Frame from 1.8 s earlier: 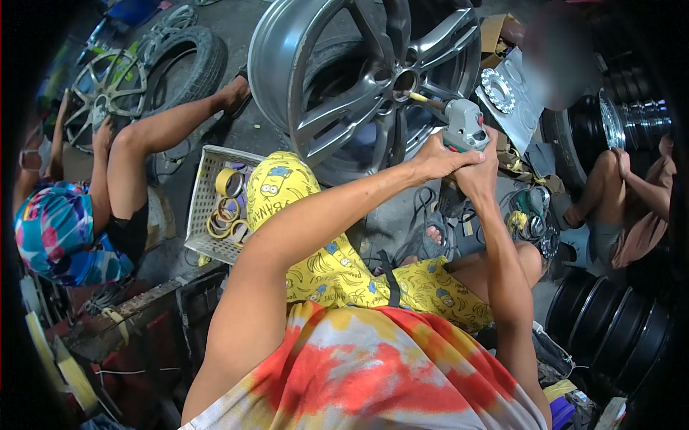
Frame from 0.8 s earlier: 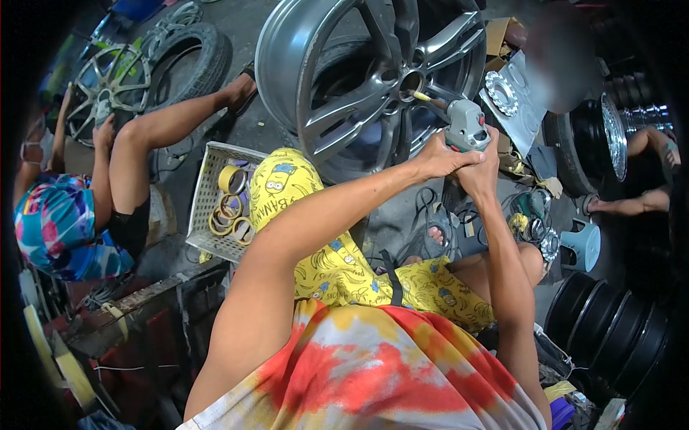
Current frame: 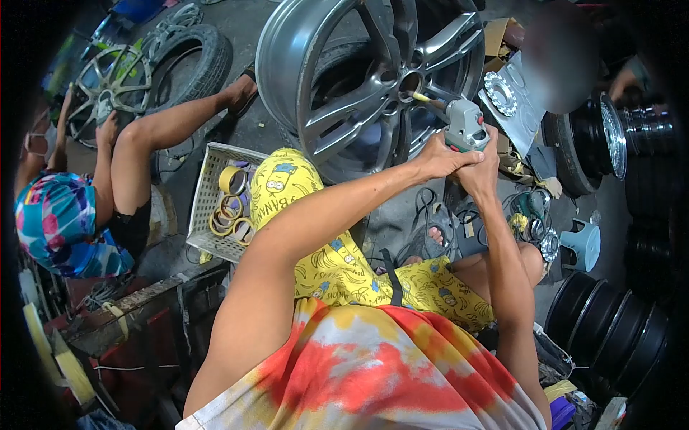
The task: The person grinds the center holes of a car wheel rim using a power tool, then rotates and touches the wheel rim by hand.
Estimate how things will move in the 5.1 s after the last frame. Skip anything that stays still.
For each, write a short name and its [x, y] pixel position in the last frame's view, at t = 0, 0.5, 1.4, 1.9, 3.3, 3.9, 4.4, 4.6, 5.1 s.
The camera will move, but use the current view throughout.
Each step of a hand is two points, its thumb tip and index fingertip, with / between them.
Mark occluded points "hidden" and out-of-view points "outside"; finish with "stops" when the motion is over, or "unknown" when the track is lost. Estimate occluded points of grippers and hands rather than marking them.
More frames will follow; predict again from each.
gray and green angle grinder: [466, 128] [467, 129] [470, 128] [469, 129] [455, 110] [454, 109] [455, 109] [454, 113] [456, 115]
left hand: [484, 157]/[473, 137] [484, 156]/[473, 136] [486, 158]/[475, 138] [484, 161]/[472, 141] [475, 133]/[466, 127] [473, 133]/[463, 121] [473, 133]/[466, 119] [472, 135]/[465, 123] [476, 138]/[467, 128]
right hand: [450, 147]/[479, 122] [452, 147]/[481, 124] [453, 147]/[484, 123] [451, 149]/[480, 128] [448, 128]/[473, 106] [446, 128]/[470, 106] [445, 127]/[471, 107] [445, 129]/[472, 108] [447, 135]/[472, 115]

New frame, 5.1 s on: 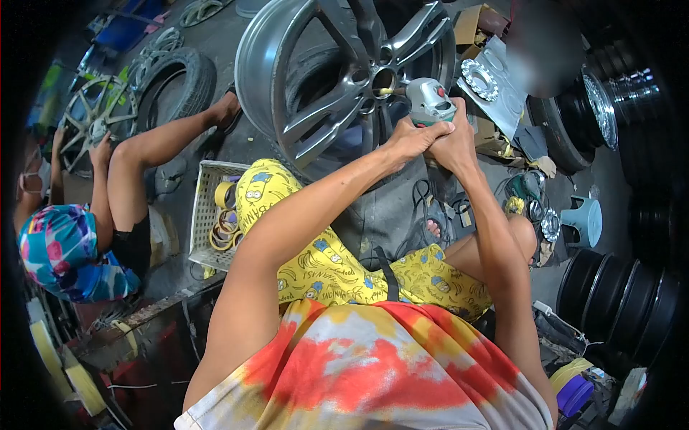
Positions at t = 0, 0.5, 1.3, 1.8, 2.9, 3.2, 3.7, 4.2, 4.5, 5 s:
gray and green angle grinder: [431, 104] [433, 105] [429, 97] [420, 85] [422, 93] [425, 89] [428, 96] stops
left hand: [452, 123]/[444, 116] [450, 125]/[440, 125] [449, 114]/[447, 109] [439, 95]/[446, 100] [443, 112]/[439, 104] [443, 109]/[439, 102] [447, 119]/[442, 109] [445, 121]/[437, 113] [447, 120]/[440, 111] [446, 115]/[440, 108]
right hand: [424, 125]/[446, 102] [422, 124]/[448, 100] [429, 115]/[449, 89] [424, 103]/[446, 80] [416, 113]/[440, 88] [417, 110]/[442, 86] [423, 115]/[447, 90] stops

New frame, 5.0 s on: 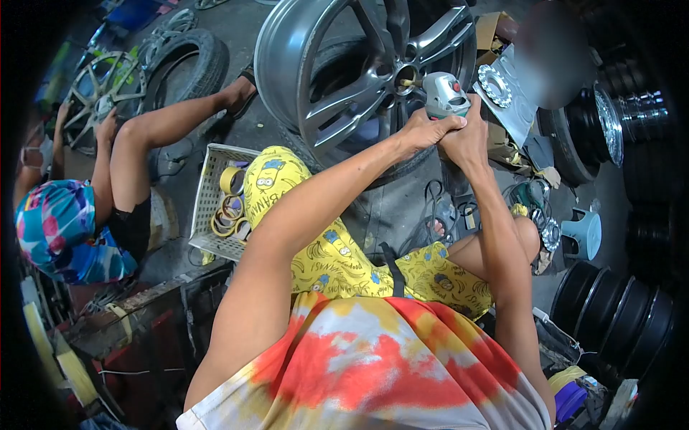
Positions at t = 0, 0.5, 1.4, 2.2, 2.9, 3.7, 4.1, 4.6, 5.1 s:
gray and green angle grinder: [447, 98] [451, 91] [460, 110] [461, 113] [461, 113] [465, 111] [485, 121] [547, 152] [574, 177]
left hand: [466, 118]/[459, 110] [471, 111]/[466, 105] [479, 133]/[468, 114] [480, 138]/[469, 117] [479, 139]/[466, 115] [483, 133]/[470, 116] [493, 157]/[474, 128] [517, 207]/[514, 176] [450, 25]/outside
right hand: [440, 116]/[465, 94] [446, 110]/[471, 89] [451, 129]/[475, 102] [450, 130]/[477, 105] [451, 129]/[477, 105] [454, 126]/[482, 106] [469, 130]/[493, 115] [547, 149]/[534, 137] [567, 169]/[563, 157]

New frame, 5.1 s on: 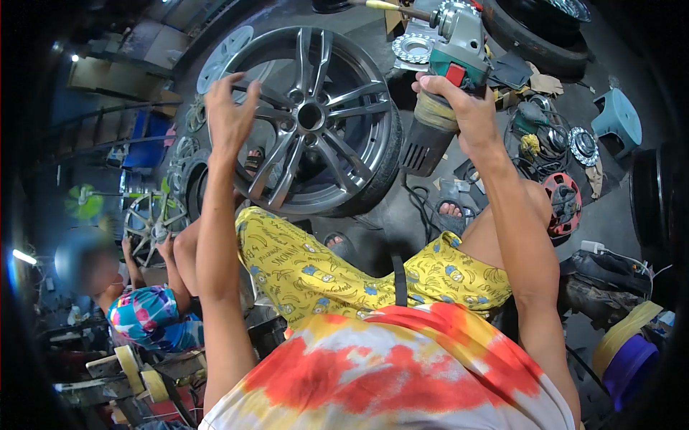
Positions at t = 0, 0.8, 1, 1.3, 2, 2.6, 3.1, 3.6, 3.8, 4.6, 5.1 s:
gray and green angle grinder: [454, 73] [344, 86] [329, 91] [324, 102] [349, 106] [347, 118] stops
left hand: [260, 81]/[239, 72] [205, 102]/[212, 117] [212, 109]/[214, 102] [214, 109]/[216, 103] [222, 107]/[229, 119] [217, 113]/[226, 124] [220, 109]/[224, 121] [217, 109]/[224, 123] [219, 109]/[223, 120] [220, 108]/[223, 121] [214, 114]/[223, 124]
right hand: [428, 77]/[426, 68] [335, 111]/[346, 89] [324, 114]/[335, 89] [325, 123]/[334, 96] [348, 129]/[359, 103] [347, 141]/[356, 112] stops

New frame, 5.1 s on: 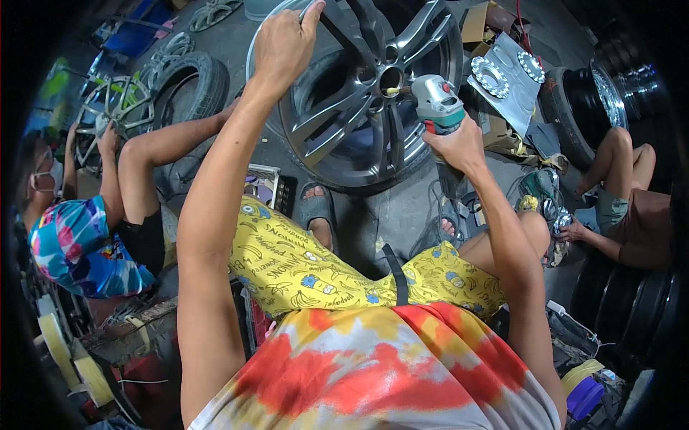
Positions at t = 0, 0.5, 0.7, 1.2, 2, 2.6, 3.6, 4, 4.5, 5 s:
gray and green angle grinder: [439, 107] [439, 108] [439, 101] [438, 107] [436, 107] [438, 95] [417, 70] [420, 68] [437, 72] [438, 98]
dark gray alloy wheel rim: [364, 82] [362, 83] [363, 82] [362, 83] [360, 84] [361, 84] [340, 92] stops
right hand: [427, 130]/[447, 108] [427, 129]/[447, 109] [429, 124]/[451, 103] [428, 128]/[449, 106] [426, 128]/[447, 106] [432, 120]/[454, 94] [417, 98]/[446, 71] [419, 99]/[449, 84] [431, 99]/[456, 82] [429, 120]/[447, 93]

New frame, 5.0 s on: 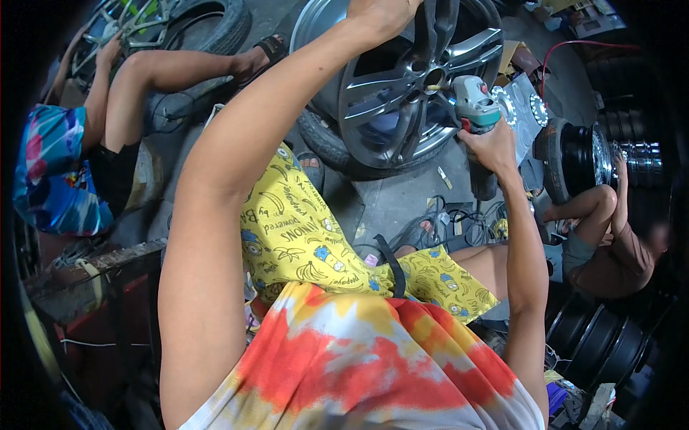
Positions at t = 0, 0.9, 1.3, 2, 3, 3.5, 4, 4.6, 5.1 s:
gray and green angle grinder: [477, 111] [473, 116] [472, 117] [475, 114] [474, 109] [481, 111] [484, 108] [486, 99] [488, 115]
right hand: [465, 127]/[484, 109] [457, 130]/[482, 114] [455, 131]/[481, 119] [458, 130]/[484, 119] [457, 125]/[483, 112] [466, 126]/[493, 112] [470, 125]/[492, 106] [473, 114]/[495, 106] [468, 127]/[484, 116]

